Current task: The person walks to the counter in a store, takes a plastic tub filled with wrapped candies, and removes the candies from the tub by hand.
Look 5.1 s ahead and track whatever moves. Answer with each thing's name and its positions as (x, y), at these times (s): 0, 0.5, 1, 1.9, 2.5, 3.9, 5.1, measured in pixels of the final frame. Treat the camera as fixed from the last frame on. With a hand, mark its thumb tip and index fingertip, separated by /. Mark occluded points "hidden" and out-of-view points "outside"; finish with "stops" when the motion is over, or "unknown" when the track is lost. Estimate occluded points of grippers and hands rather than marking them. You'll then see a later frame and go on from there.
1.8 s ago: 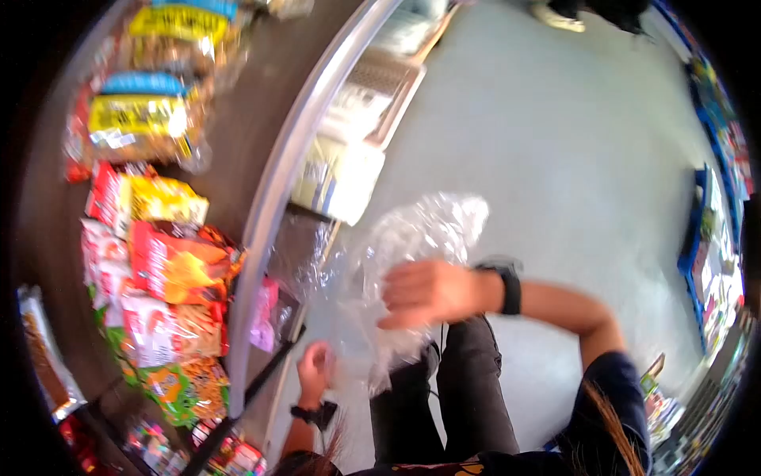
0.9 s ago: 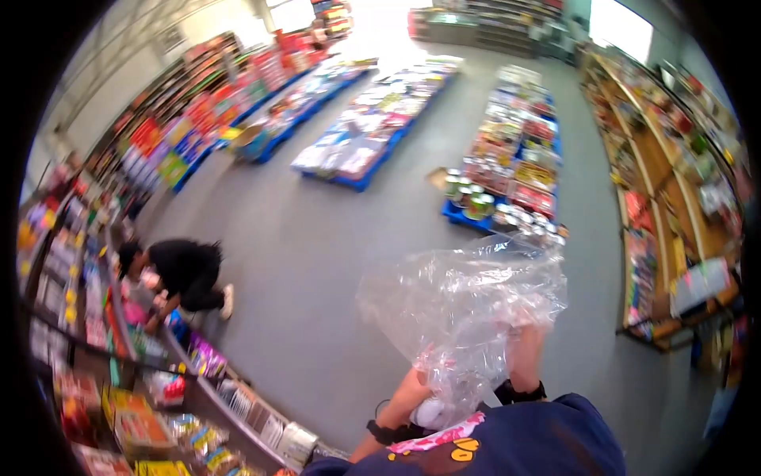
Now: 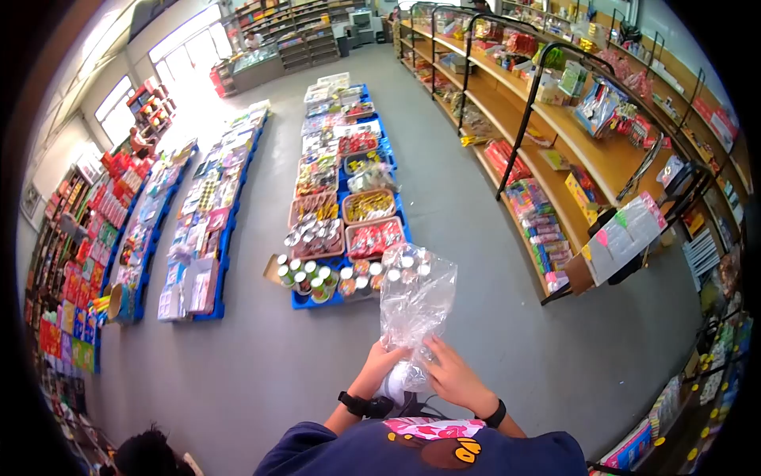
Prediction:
clear plastic bag: (416, 303) (516, 219) (470, 137) (425, 66) (399, 52) (374, 35) (358, 30)
white cloth: (404, 381) (464, 247) (452, 168) (424, 69) hidden (368, 36) (342, 50)
left hand: (406, 345)/(406, 331) (484, 234)/(486, 230) (457, 156)/(453, 157) (422, 65)/(423, 64) unknown
right hand: (434, 371)/(424, 355) (536, 231)/(561, 218) (491, 127)/(490, 124) (433, 75)/(430, 74) (406, 54)/(404, 53) (377, 33)/(375, 37) (359, 28)/(360, 29)

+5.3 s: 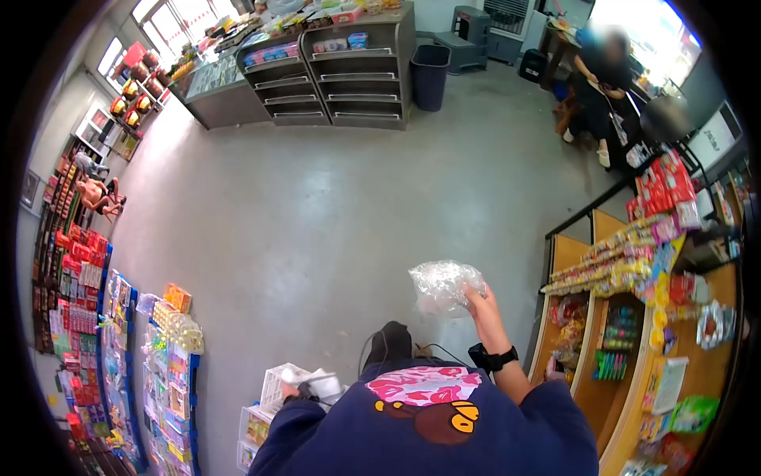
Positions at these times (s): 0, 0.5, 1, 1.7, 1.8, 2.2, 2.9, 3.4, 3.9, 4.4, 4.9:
clear plastic bag: (446, 287) (440, 139) (445, 68) (432, 43) (435, 45) (434, 60) (424, 37) hidden hidden hidden hidden
white cloth: (321, 384) (353, 211) (385, 117) (362, 90) (360, 87) (370, 83) (361, 59) (334, 26) (352, 15) (360, 12) (334, 12)
left hand: (306, 373)/(311, 372) (337, 187)/(348, 188) (371, 104)/(383, 111) (355, 89)/(355, 93) (353, 86)/(353, 90) (355, 81)/(360, 83) (338, 60)/(343, 62) (325, 27)/(329, 28) (310, 32)/(314, 32) (305, 26)/(307, 27) (310, 19)/(314, 22)
right hand: (464, 285)/(462, 274) (458, 137)/(458, 138) (453, 64)/(455, 68) (440, 39)/(441, 45) (439, 43)/(441, 48) (438, 55)/(443, 60) (431, 32)/(430, 32) (340, 22)/(338, 18) (362, 8)/(361, 4) (359, 12)/(362, 8) (330, 15)/(326, 11)

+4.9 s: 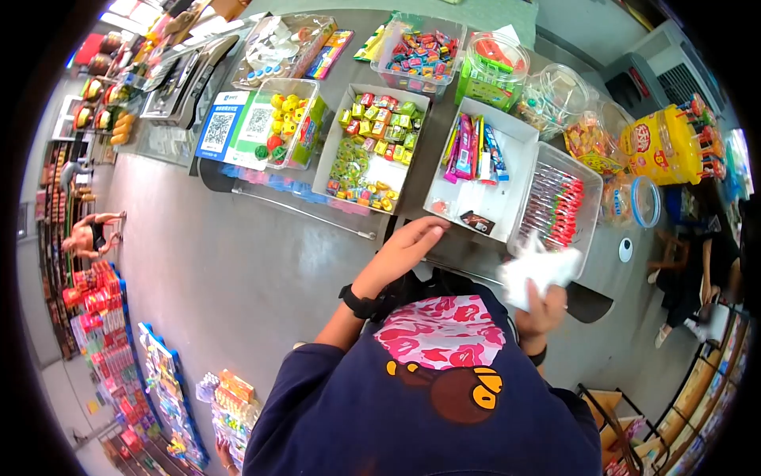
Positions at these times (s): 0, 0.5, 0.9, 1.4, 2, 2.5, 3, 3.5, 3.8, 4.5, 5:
white cloth: (536, 270) (387, 228) (389, 225) (341, 239) (232, 142) (247, 139) stops
small greenish item in clear wrapper: hidden (321, 144) (321, 144) (321, 144) (321, 144) (321, 144) hidden hidden hidden (238, 153) (274, 147)
left hand: (438, 229)/(445, 224) (348, 211)/(364, 212) (348, 185)/(364, 203) (326, 238)/(349, 218) (248, 143)/(232, 122) (238, 136)/(237, 112) (317, 146)/(324, 124) (320, 159)/(323, 149) (306, 184)/(312, 173) (243, 150)/(237, 138) (261, 142)/(265, 123)
right hand: (519, 284)/(519, 275) (384, 249)/(360, 228) (384, 239)/(365, 216) (338, 262)/(313, 249) (334, 235)/(322, 234) (356, 231)/(344, 227) (360, 239)/(348, 232) (370, 238)/(359, 231) (360, 238)/(347, 232) (357, 230)/(347, 226) (284, 181)/(272, 172)

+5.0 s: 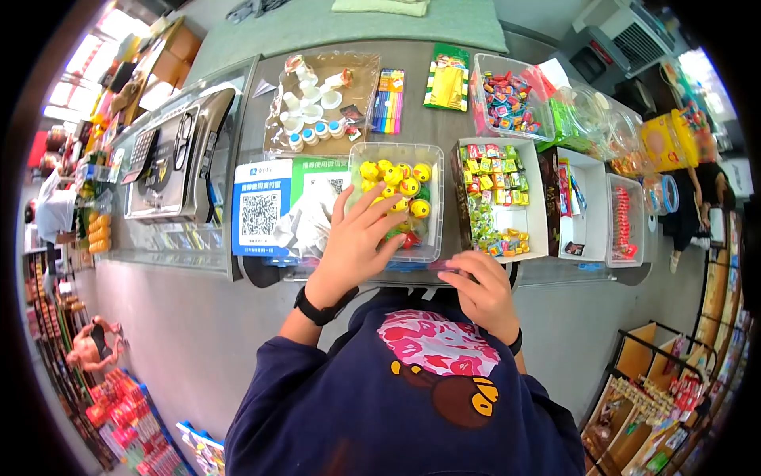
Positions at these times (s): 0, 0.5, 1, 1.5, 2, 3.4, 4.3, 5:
white cloth: (307, 224) (307, 224) (334, 222) (343, 198) (343, 205) (341, 206) (342, 206) (347, 215)
clear tub of red and blue wrapped candies: (511, 100) (511, 100) (511, 100) (511, 100) (511, 100) (496, 98) (513, 139) (461, 293)
clear tub of yellow ball toys: (397, 200) (406, 197) (439, 204) stops
small greenish item in clear wrapper: (409, 233) (430, 217) stops
left hand: (393, 231)/(397, 207) (376, 230)/(363, 193) (346, 237)/(330, 208) (365, 221)/(359, 190) (345, 217)/(346, 195) (338, 219)/(340, 199) (336, 218)/(339, 199) (423, 347)/(377, 220)
right hand: (456, 273)/(444, 268) (440, 261)/(433, 247) (457, 254)/(448, 236) (505, 275)/(496, 258) (571, 164)/(566, 145) (520, 114)/(524, 109) (570, 203)/(571, 191) (526, 307)/(520, 286)

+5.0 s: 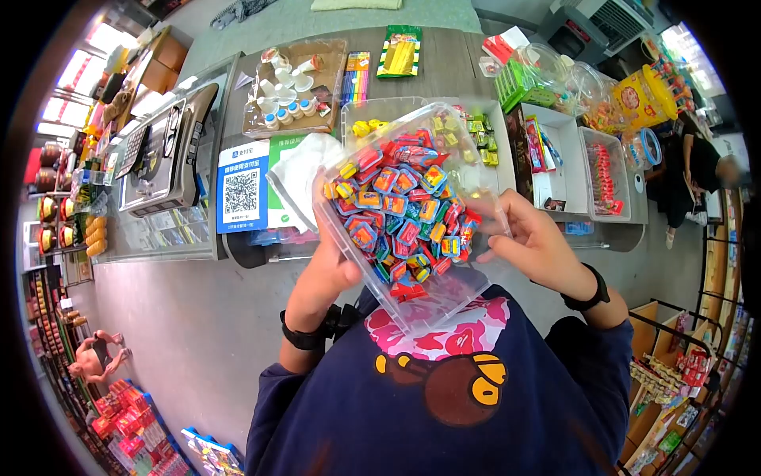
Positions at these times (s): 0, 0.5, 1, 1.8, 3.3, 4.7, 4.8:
clear tub of red and blue wrapped candies: (410, 217) (439, 235) (433, 228) (302, 247) (326, 240) (313, 245) (309, 244)
bunch of red and blue wrapped candies: hidden (453, 190) (507, 167) (466, 169) (460, 176) (460, 176) hidden
red wrapped candy: hidden hidden hidden hidden hidden (393, 256) (430, 193)
left hand: (364, 263)/(325, 156) (417, 266)/(362, 177) (373, 258)/(341, 184) (251, 278)/(261, 245) (306, 279)/(262, 229) (280, 277)/(253, 227) (271, 277)/(246, 230)
right hand: (491, 237)/(481, 216) (459, 207)/(461, 173) (520, 169)/(526, 151) (484, 179)/(475, 169) (423, 244)/(413, 224) (430, 229)/(410, 220) (455, 184)/(442, 171)

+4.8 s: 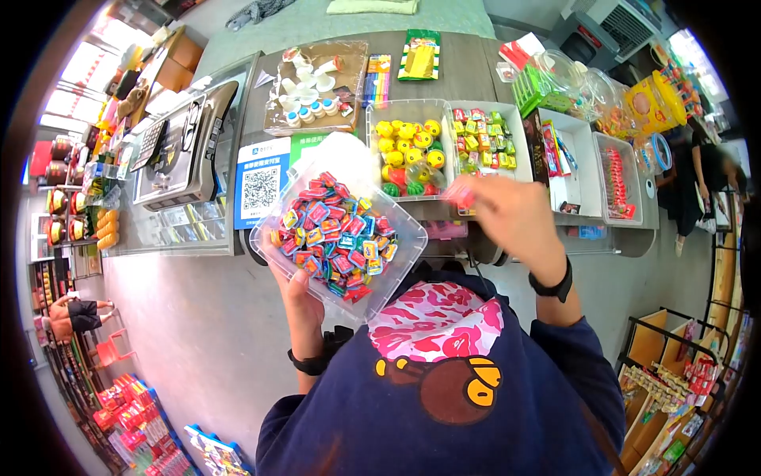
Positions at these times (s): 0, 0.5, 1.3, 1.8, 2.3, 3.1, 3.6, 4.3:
clear tub of red and blue wrapped candies: (338, 238) (303, 232) (274, 264) (280, 225) (255, 200) (257, 207) (256, 210) (274, 207)
red wrapped candy: (459, 193) (506, 165) hidden hidden hidden hidden hidden hidden
left hand: (299, 268)/(271, 222) (263, 258)/(247, 216) (241, 278)/(229, 259) (250, 223)/(235, 199) (231, 173)/(245, 155) (240, 223)/(234, 195) (240, 231)/(229, 201) (248, 237)/(255, 206)
right hand: (483, 184)/(471, 172) (509, 168)/(511, 156) (461, 243)/(453, 233) (310, 241)/(300, 219) (269, 220)/(247, 176) (259, 186)/(246, 176) (265, 202)/(253, 195) (252, 203)/(244, 196)

